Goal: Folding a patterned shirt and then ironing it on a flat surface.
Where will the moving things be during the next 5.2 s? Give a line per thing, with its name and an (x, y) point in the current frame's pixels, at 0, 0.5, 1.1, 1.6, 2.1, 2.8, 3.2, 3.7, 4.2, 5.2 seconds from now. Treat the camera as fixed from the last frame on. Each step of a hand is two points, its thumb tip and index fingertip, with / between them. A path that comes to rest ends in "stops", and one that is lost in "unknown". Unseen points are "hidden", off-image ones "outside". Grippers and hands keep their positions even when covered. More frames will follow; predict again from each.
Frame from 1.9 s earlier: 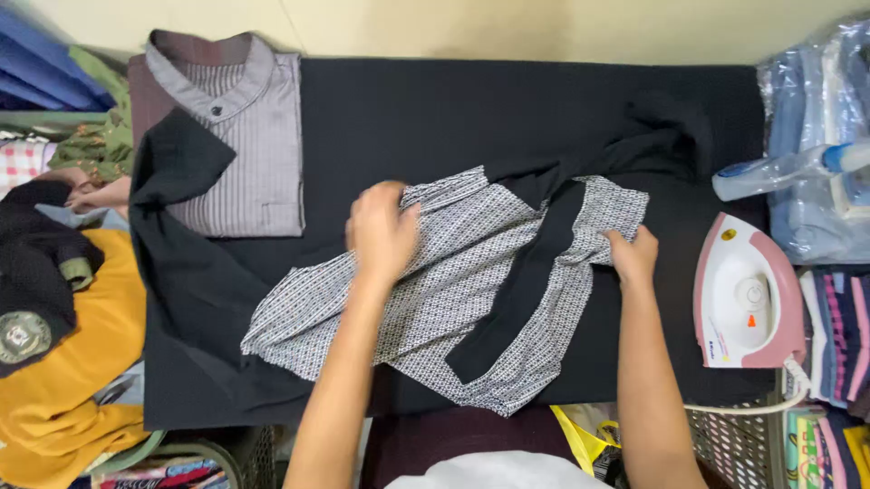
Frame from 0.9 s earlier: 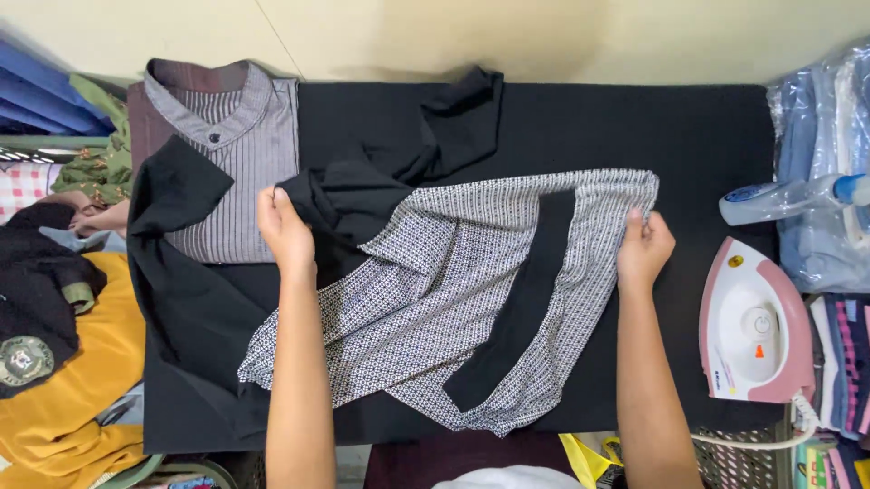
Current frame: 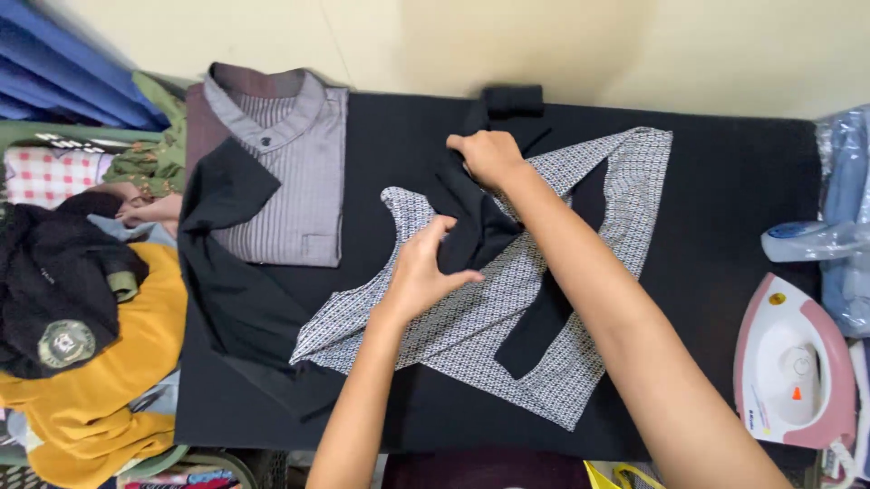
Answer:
black-and-white patterned shirt with black sleeves: (476, 292) (452, 282) (480, 271) (489, 273) (494, 275) (493, 262) (495, 261) (488, 248) (489, 254) (474, 253)
left hand: (480, 273)/(456, 228) (352, 221)/(340, 206) (340, 317)/(327, 328) (380, 261)/(364, 270) (358, 108)/(349, 102) (347, 150)/(337, 148) (350, 136)/(328, 132) (343, 231)/(317, 215) (346, 284)/(346, 295) (614, 393)/(635, 376)
right hand: (468, 159)/(447, 134) (426, 127)/(399, 69) (605, 348)/(608, 360) (652, 352)/(678, 350) (648, 270)/(663, 275) (637, 142)/(639, 129) (674, 126)/(683, 128) (678, 185)/(678, 194) (666, 316)/(663, 332) (672, 223)/(676, 218)

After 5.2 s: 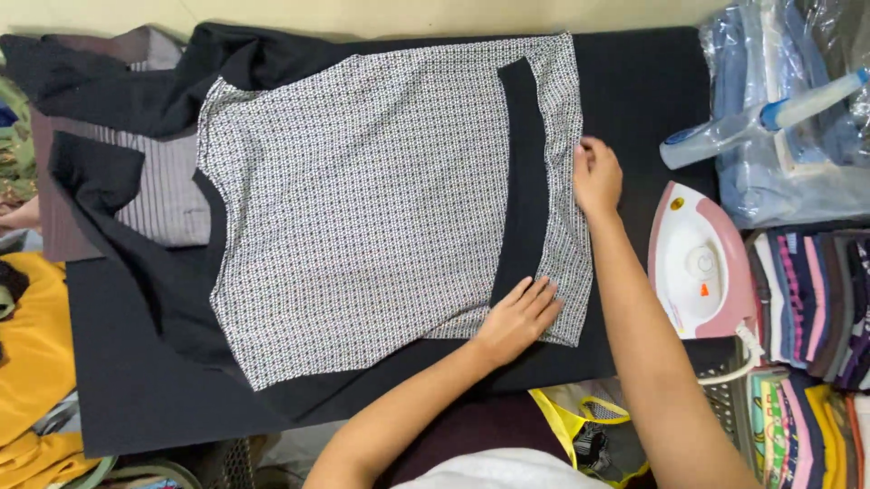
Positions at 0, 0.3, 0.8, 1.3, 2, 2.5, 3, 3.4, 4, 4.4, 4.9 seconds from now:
black-and-white patterned shirt with black sleeves: (390, 211) (392, 203) (391, 203) (400, 206) (402, 215) (400, 213) (401, 208) (406, 201) (409, 207) (405, 205) (400, 205)
left hand: (542, 323)/(560, 303) (549, 317)/(572, 295) (526, 344)/(528, 319) (241, 373)/(188, 392) (236, 384)/(225, 387) (379, 283)/(353, 266) (519, 306)/(513, 287) (535, 301)/(529, 279) (535, 312)/(544, 293) (530, 310)/(545, 289) (536, 320)/(550, 308)
right hand: (578, 148)/(582, 143) (573, 95)/(579, 99) (542, 223)/(565, 185) (536, 349)/(542, 318) (581, 333)/(575, 326) (586, 215)/(594, 225) (592, 260)/(608, 261) (598, 260)/(611, 255) (590, 76)/(590, 73) (584, 49)/(588, 57) (593, 259)/(607, 273)

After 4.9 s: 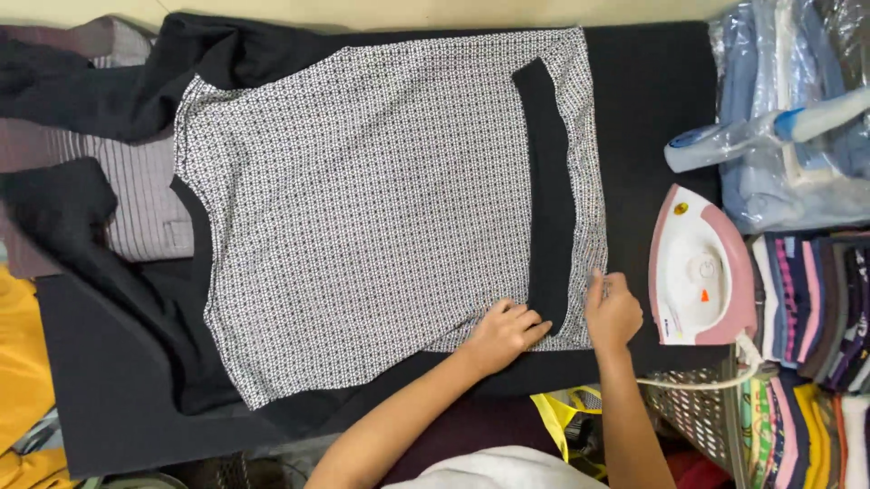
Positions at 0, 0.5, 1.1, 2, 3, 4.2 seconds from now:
black-and-white patterned shirt with black sleeves: (394, 211) (399, 218) (393, 231) (403, 229) (408, 172) (404, 178)
left hand: (533, 336)/(548, 324) (360, 392)/(315, 367) (292, 379)/(273, 385) (231, 398)/(226, 383) (209, 259)/(164, 277) (220, 283)/(206, 288)
right hand: (593, 271)/(606, 285) (492, 375)/(496, 348) (446, 383)/(442, 371) (586, 356)/(566, 336) (600, 212)/(609, 211) (605, 217)/(615, 222)

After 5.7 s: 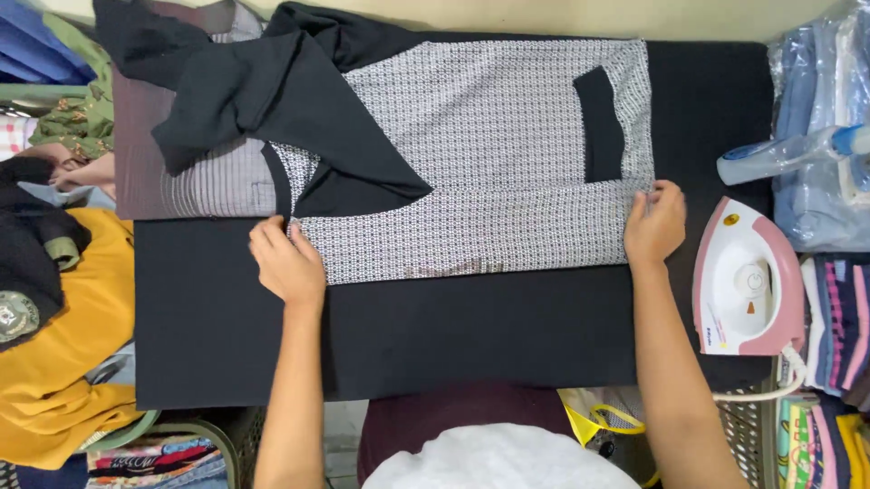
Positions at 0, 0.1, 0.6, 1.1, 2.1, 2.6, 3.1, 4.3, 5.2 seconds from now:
black-and-white patterned shirt with black sleeves: (465, 166) (465, 163) (461, 167) (461, 208) (436, 203) (442, 208) (453, 216) (464, 214) (462, 218)
left hand: (295, 225)/(280, 219) (327, 232)/(300, 205) (354, 278)/(367, 238) (299, 311)/(319, 277) (387, 292)/(359, 256) (379, 286)/(349, 251) (335, 277)/(303, 263) (336, 318)/(338, 313) (348, 314)/(338, 314)
right hand: (635, 191)/(651, 189) (626, 193)/(655, 175) (552, 275)/(554, 226) (646, 311)/(624, 258) (238, 101)/(256, 98) (498, 14)/outside unknown

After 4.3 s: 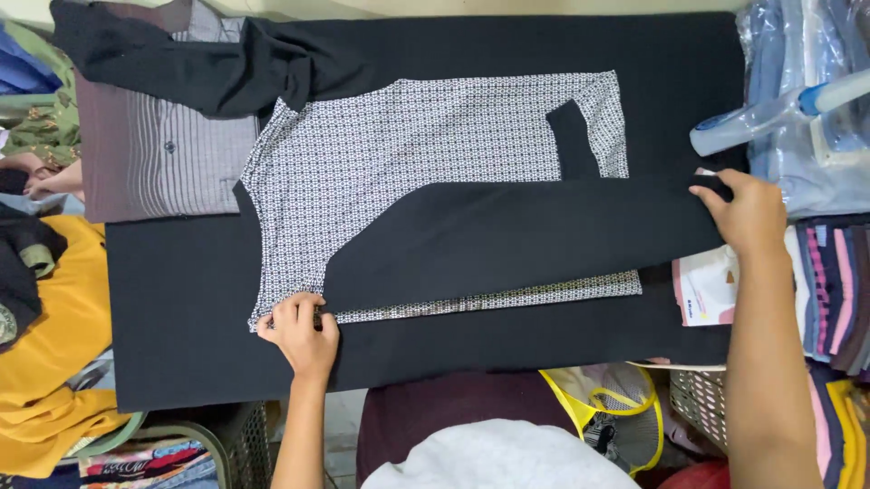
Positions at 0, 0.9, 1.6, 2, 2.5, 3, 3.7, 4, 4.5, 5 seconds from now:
black-and-white patterned shirt with black sleeves: (442, 197) (441, 201) (439, 198) (441, 198) (445, 222) (447, 212) (453, 238) (456, 250) (447, 253) (450, 240)
left hand: (320, 310)/(321, 304) (332, 305)/(321, 305) (340, 303)/(309, 277) (268, 291)/(246, 299) (312, 261)/(293, 241) (288, 152)/(258, 124) (285, 224)/(267, 218) (302, 264)/(289, 250) (313, 225)/(289, 230) (319, 227)/(298, 227)
right hand: (692, 190)/(716, 182) (600, 217)/(615, 196) (618, 227)/(637, 235) (623, 236)/(638, 259) (648, 205)/(655, 198) (605, 130)/(602, 87) (639, 202)/(644, 199) (640, 225)/(637, 219) (376, 153)/(370, 134) (243, 103)/(245, 98)

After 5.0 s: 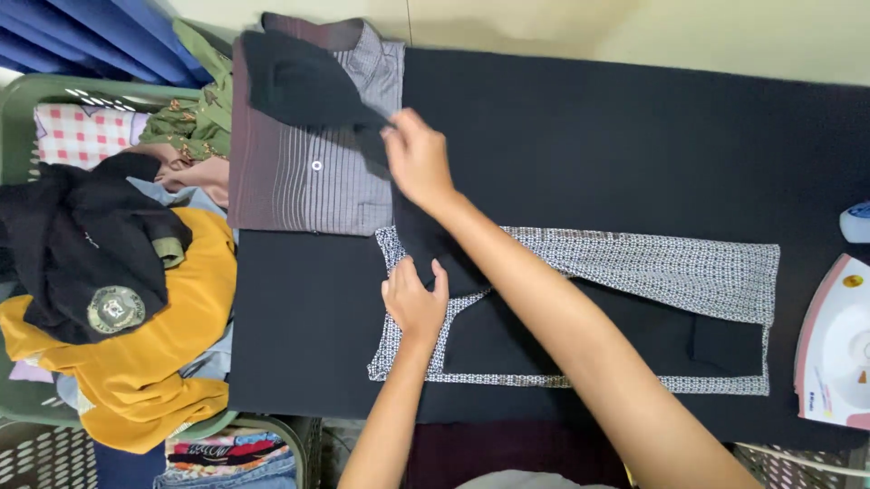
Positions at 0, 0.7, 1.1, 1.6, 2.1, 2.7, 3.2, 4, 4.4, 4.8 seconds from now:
black-and-white patterned shirt with black sleeves: (578, 310) (563, 308) (566, 312) (574, 326) (563, 333) (561, 328) (581, 340) (570, 314) stops
left hand: (433, 263)/(414, 259) (431, 273)/(416, 258) (434, 277)/(418, 261) (420, 284)/(425, 249) (431, 278)/(433, 269) (480, 338)/(456, 325) (490, 382)/(483, 378) (462, 285)/(448, 281) (457, 251)/(448, 253) (455, 246)/(443, 252)
right hand: (393, 133)/(394, 128) (490, 165)/(483, 147) (766, 65)/(754, 54) outside (801, 273)/(799, 267) (815, 405)/(823, 375) (852, 390)/(861, 358) (825, 322)/(843, 322) (712, 322)/(716, 334) (556, 357)/(549, 350)

